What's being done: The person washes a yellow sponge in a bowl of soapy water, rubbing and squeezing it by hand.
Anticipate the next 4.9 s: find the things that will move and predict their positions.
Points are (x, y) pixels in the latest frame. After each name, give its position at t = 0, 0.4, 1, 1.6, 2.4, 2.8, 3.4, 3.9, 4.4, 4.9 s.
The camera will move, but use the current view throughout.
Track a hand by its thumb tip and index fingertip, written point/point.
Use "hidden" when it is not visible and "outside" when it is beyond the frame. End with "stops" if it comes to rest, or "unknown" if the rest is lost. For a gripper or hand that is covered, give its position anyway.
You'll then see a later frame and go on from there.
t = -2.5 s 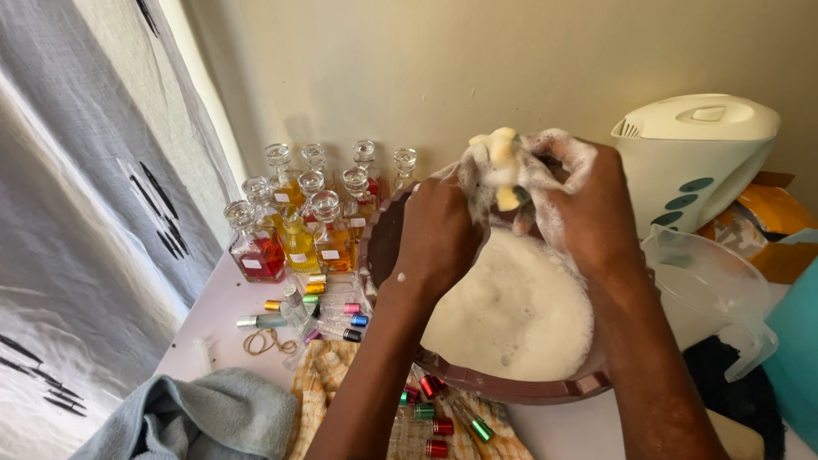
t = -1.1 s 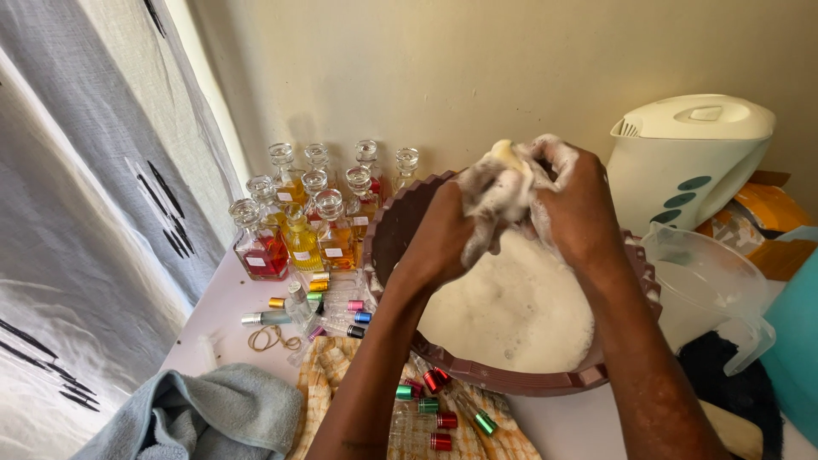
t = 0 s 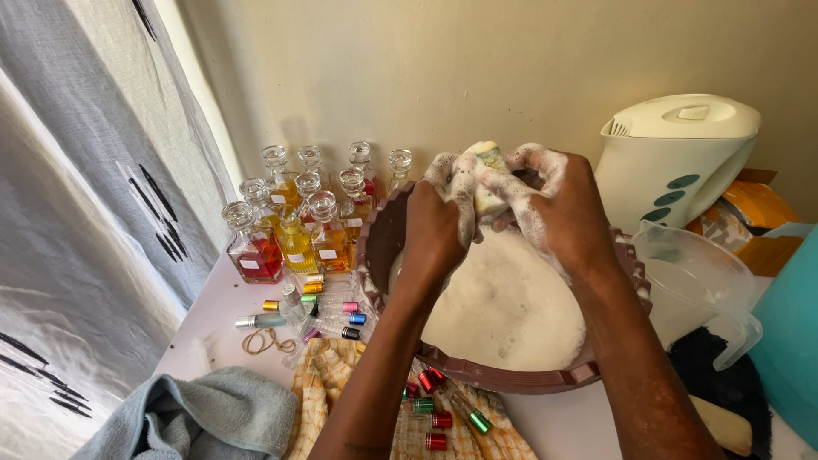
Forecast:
yellow soapy sponge: (487, 176) (485, 181) (498, 172) (480, 230) (476, 343) (507, 147) (475, 165) (483, 168) (475, 182) (482, 187)
left hand: (470, 181)/(473, 186) (468, 201)/(454, 200) (477, 197)/(461, 199) (457, 168)/(441, 177) (462, 202)/(458, 189) (458, 155)/(465, 182) (457, 196)/(475, 185) (471, 217)/(474, 223) (458, 213)/(442, 206) (458, 210)/(446, 211)
right hand: (485, 173)/(489, 178) (485, 172)/(484, 183) (497, 172)/(485, 172) (463, 244)/(460, 237) (484, 349)/(470, 337) (523, 149)/(520, 128) (493, 190)/(489, 170) (507, 176)/(493, 176) (493, 201)/(493, 182) (498, 204)/(484, 203)

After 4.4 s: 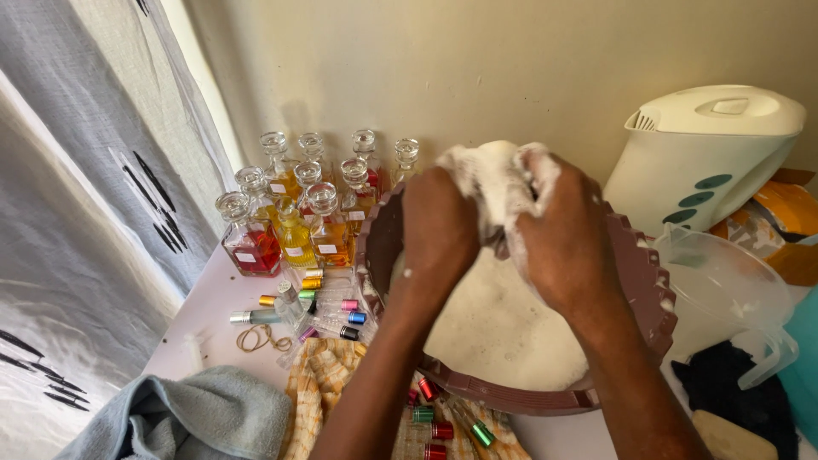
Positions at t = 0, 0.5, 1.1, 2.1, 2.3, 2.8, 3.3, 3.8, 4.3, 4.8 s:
yellow soapy sponge: (495, 176) (502, 182) (500, 177) (538, 265) (537, 300) (499, 339) (470, 187) (479, 202) (488, 194) (518, 153)
left hand: (474, 209)/(457, 200) (475, 205)/(462, 206) (485, 149)/(501, 163) (480, 193)/(478, 208) (478, 191)/(478, 196) (475, 184)/(473, 195) (455, 165)/(461, 158) (463, 161)/(470, 161) (468, 185)/(478, 174) (499, 182)/(497, 177)
right hand: (515, 198)/(514, 177) (520, 202)/(505, 200) (506, 190)/(516, 174) (547, 269)/(516, 250) (540, 293)/(524, 262) (512, 333)/(476, 331) (490, 198)/(490, 165) (483, 232)/(480, 173) (488, 224)/(482, 172) (504, 176)/(522, 135)

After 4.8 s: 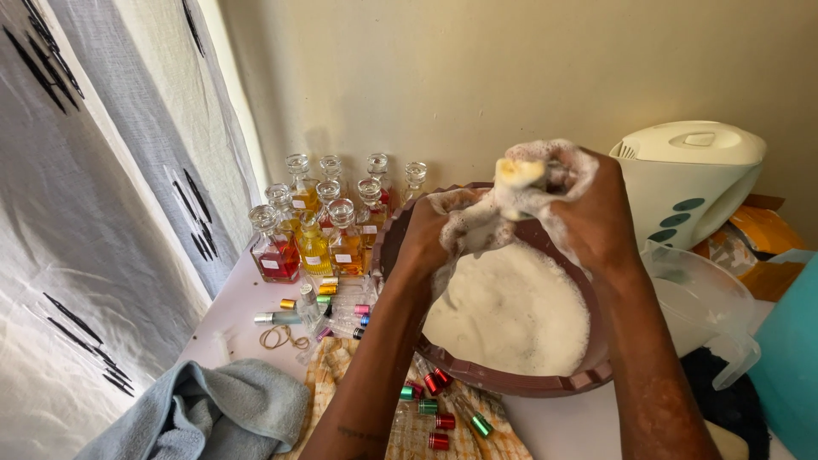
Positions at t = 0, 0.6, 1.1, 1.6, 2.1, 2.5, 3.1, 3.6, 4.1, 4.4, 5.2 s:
yellow soapy sponge: (519, 181) (525, 204) (534, 184) (530, 186) (539, 195) (521, 200) (524, 198) (525, 207) (536, 198) (533, 201) (528, 204)
left hand: (502, 207)/(500, 202) (505, 216)/(513, 228) (501, 200)/(512, 216) (504, 225)/(505, 221) (492, 228)/(487, 220) (491, 197)/(495, 187) (505, 199)/(501, 186) (504, 199)/(506, 196) (506, 194)/(504, 186) (495, 203)/(497, 191) (486, 208)/(493, 187)
right hand: (506, 201)/(523, 165) (510, 218)/(518, 191) (516, 186)/(528, 167) (523, 196)/(524, 193) (526, 197)/(526, 178) (518, 180)/(507, 161) (528, 187)/(528, 165) (517, 188)/(512, 175) (511, 190)/(506, 177) (518, 191)/(518, 164) (531, 221)/(531, 196)

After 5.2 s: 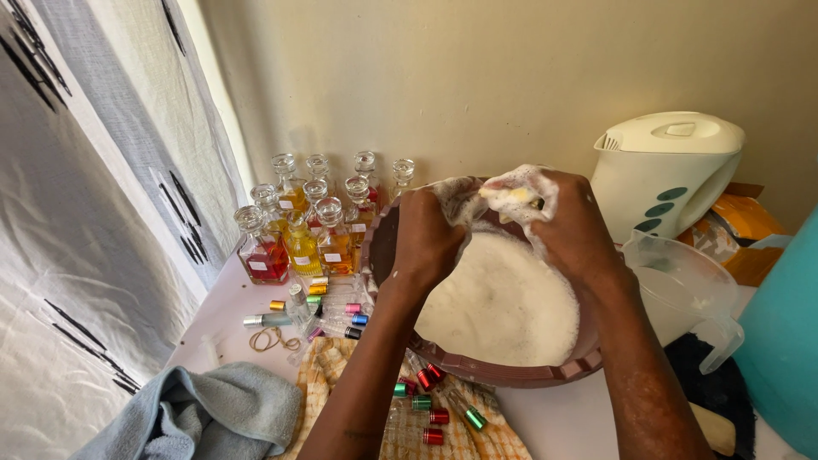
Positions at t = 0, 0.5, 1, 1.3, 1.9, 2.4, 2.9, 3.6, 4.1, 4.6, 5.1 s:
yellow soapy sponge: (515, 201) (517, 203) (509, 200) (504, 195) (511, 199) (511, 212) (509, 206) (507, 216) (492, 176) (501, 211) (507, 210)
left hand: (473, 206)/(480, 184) (493, 201)/(493, 184) (484, 196)/(480, 179) (483, 192)/(479, 175) (486, 197)/(481, 183) (480, 198)/(482, 181) (472, 205)/(476, 196) (481, 186)/(489, 197) (456, 162)/(466, 174) (468, 164)/(480, 185) (475, 162)/(481, 181)
right hand: (518, 218)/(517, 193) (503, 207)/(506, 167) (503, 195)/(495, 174) (485, 186)/(488, 168) (492, 195)/(505, 165) (492, 185)/(500, 163) (499, 208)/(507, 162) (489, 181)/(495, 178) (471, 200)/(466, 163) (478, 193)/(475, 180) (482, 193)/(484, 174)

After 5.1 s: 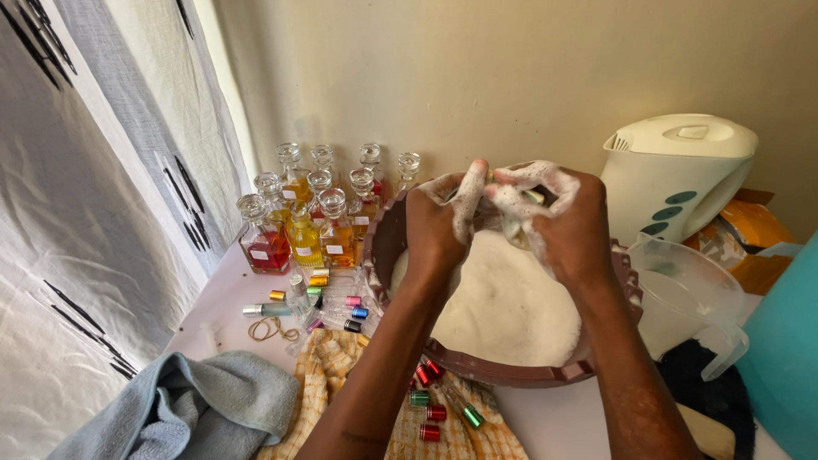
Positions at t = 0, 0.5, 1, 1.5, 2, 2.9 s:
yellow soapy sponge: (521, 212) (525, 206) (531, 235) (529, 226) (527, 217) (558, 284)
left hand: (491, 162)/(496, 182) (489, 170)/(486, 187) (486, 196)/(481, 200) (503, 181)/(493, 196) (502, 176)/(491, 198) (476, 167)/(480, 187)
right hand: (497, 195)/(499, 176) (499, 194)/(493, 188) (499, 202)/(501, 196) (500, 208)/(506, 198) (509, 201)/(509, 192) (552, 298)/(544, 275)

